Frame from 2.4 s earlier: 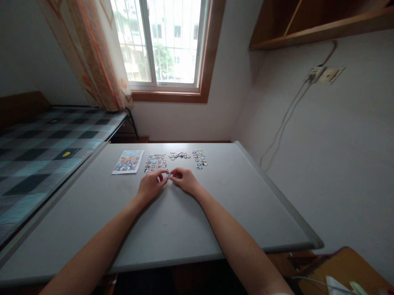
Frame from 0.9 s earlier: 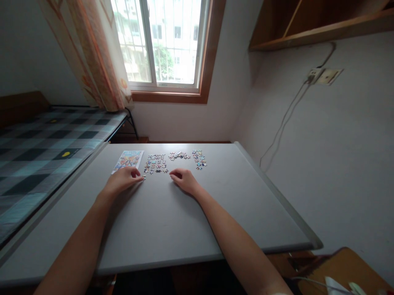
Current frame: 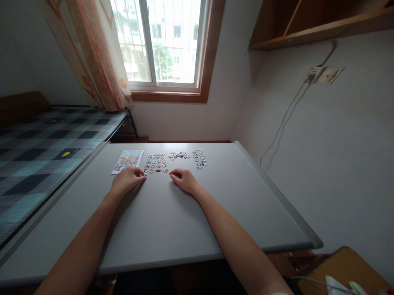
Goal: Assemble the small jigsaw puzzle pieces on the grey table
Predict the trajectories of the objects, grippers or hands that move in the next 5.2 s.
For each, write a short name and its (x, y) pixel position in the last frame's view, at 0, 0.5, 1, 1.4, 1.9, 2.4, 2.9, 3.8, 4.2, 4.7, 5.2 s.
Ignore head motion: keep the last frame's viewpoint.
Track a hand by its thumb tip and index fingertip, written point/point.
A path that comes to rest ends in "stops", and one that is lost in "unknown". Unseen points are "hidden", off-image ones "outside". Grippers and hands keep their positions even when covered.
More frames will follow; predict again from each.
right hand: (171, 176)/(168, 176) (171, 176)/(168, 176) (171, 176)/(168, 177) (171, 176)/(168, 176) (171, 177)/(168, 177) (171, 176)/(168, 177) (171, 177)/(168, 177) (171, 177)/(168, 177) (171, 177)/(168, 177) (172, 176)/(168, 176) (174, 171)/(176, 163)

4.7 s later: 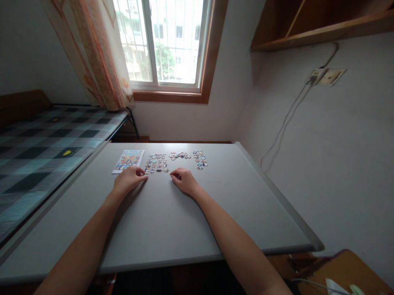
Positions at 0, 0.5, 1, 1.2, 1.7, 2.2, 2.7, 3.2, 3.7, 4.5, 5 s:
dark-patterned jigsaw piece: (182, 157) (182, 157) (182, 157) (183, 157) (182, 159) (182, 160) (182, 162) (179, 174) (183, 178) (175, 183) (173, 183)
left hand: (148, 177)/(144, 175) (148, 177)/(144, 175) (148, 176)/(144, 175) (148, 176)/(145, 175) (148, 176)/(145, 175) (148, 176)/(145, 175) (147, 170)/(142, 173) (167, 182)/(157, 190) (169, 184)/(159, 192) (170, 186)/(167, 185) (171, 186)/(174, 182)
right hand: (173, 176)/(169, 176) (175, 171)/(177, 164) (176, 165)/(182, 157) (176, 165)/(182, 157) (179, 166)/(180, 161) (180, 166)/(178, 162) (182, 167)/(179, 166) (180, 177)/(174, 175) (181, 179)/(182, 179) (177, 183)/(176, 183) (173, 185)/(173, 178)

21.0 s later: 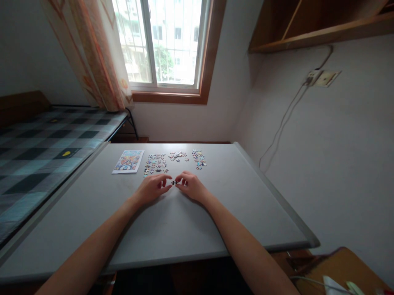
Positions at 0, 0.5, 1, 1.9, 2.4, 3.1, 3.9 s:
dark-patterned jigsaw piece: (174, 182) (206, 167) stops
right hand: (177, 185)/(176, 183) (208, 169)/(207, 167) (207, 171)/(204, 170) (205, 173)/(204, 173) (202, 173)/(202, 171) (199, 172)/(199, 167) (180, 167)/(183, 162)

